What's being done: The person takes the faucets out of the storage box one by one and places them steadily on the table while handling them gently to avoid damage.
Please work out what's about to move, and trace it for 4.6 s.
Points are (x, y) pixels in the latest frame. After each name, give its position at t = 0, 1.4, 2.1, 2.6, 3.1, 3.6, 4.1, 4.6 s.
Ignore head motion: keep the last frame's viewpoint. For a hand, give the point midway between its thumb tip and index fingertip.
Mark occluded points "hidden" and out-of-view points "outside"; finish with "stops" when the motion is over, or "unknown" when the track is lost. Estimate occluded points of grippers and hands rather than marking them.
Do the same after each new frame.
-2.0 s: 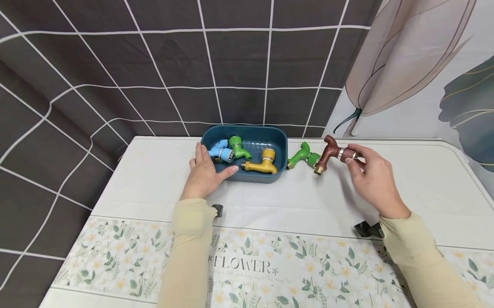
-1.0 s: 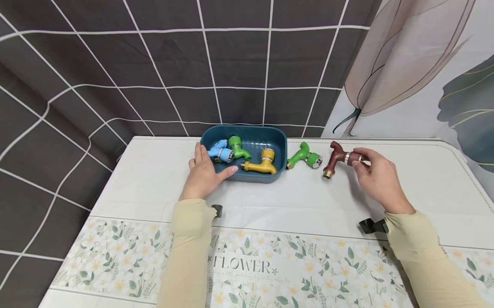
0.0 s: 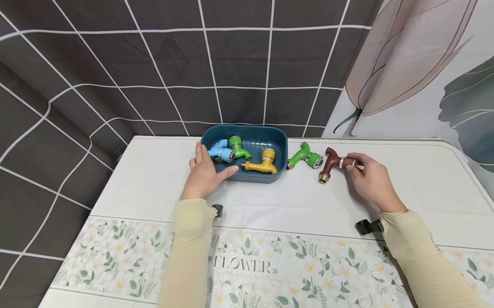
right hand: (354, 159) (353, 162) (355, 157) (353, 154) (332, 152) (298, 149) (274, 149) (261, 151)

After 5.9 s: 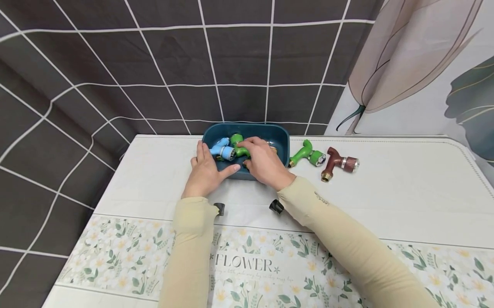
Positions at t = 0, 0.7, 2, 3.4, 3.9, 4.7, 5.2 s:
light blue faucet: (221, 150) (221, 150) (221, 150) (226, 150) (227, 150) (230, 151) (232, 150)
right hand: (244, 153) (235, 153) (228, 154) (236, 152) (238, 153) (241, 155) (245, 154)

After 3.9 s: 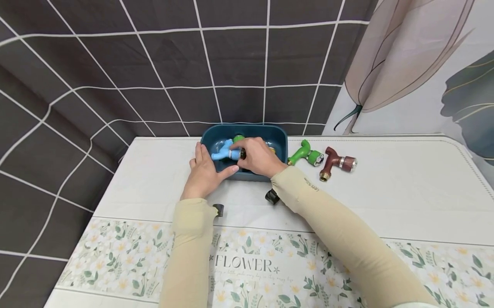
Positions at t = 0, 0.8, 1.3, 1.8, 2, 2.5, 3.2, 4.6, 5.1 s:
light blue faucet: (225, 151) (228, 152) (230, 151) (234, 149) (236, 148) (240, 147) (255, 149) (280, 153) (289, 158)
right hand: (237, 154) (239, 155) (243, 154) (248, 153) (250, 153) (255, 152) (270, 154) (298, 160) (307, 164)

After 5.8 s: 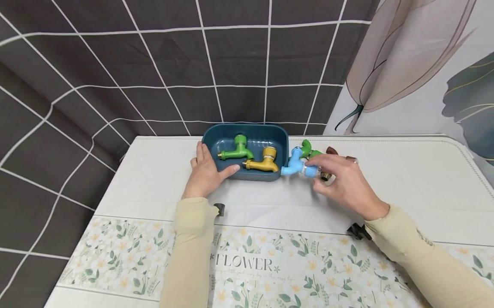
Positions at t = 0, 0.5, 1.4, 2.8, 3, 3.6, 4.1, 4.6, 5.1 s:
light blue faucet: (296, 165) (298, 171) (300, 176) (294, 182) stops
right hand: (316, 172) (317, 178) (318, 183) (308, 194) (309, 195) (308, 195) (308, 194) (307, 193) (306, 187)

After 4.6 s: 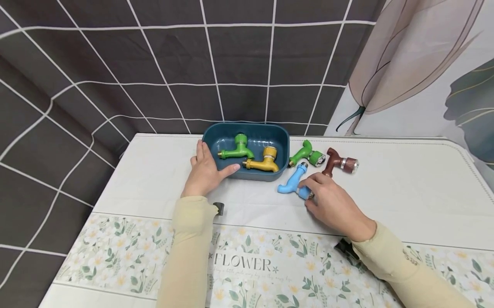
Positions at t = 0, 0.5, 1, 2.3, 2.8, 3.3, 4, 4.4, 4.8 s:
right hand: (308, 194) (306, 188) (305, 176) (284, 149) (275, 148) (267, 150) (264, 156) stops

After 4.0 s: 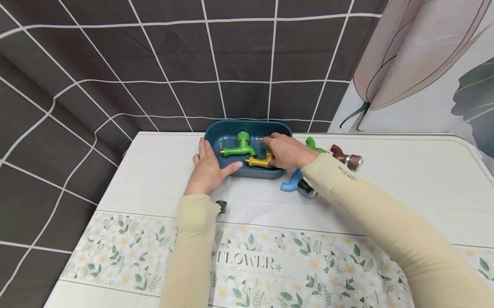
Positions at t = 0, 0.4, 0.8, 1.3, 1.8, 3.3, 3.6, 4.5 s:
yellow faucet: (265, 161) (265, 161) (264, 162) (263, 162) (265, 163) (263, 161) (265, 158) (268, 151)
right hand: (267, 154) (266, 155) (266, 156) (265, 157) (265, 153) (265, 151) (266, 148) (274, 139)

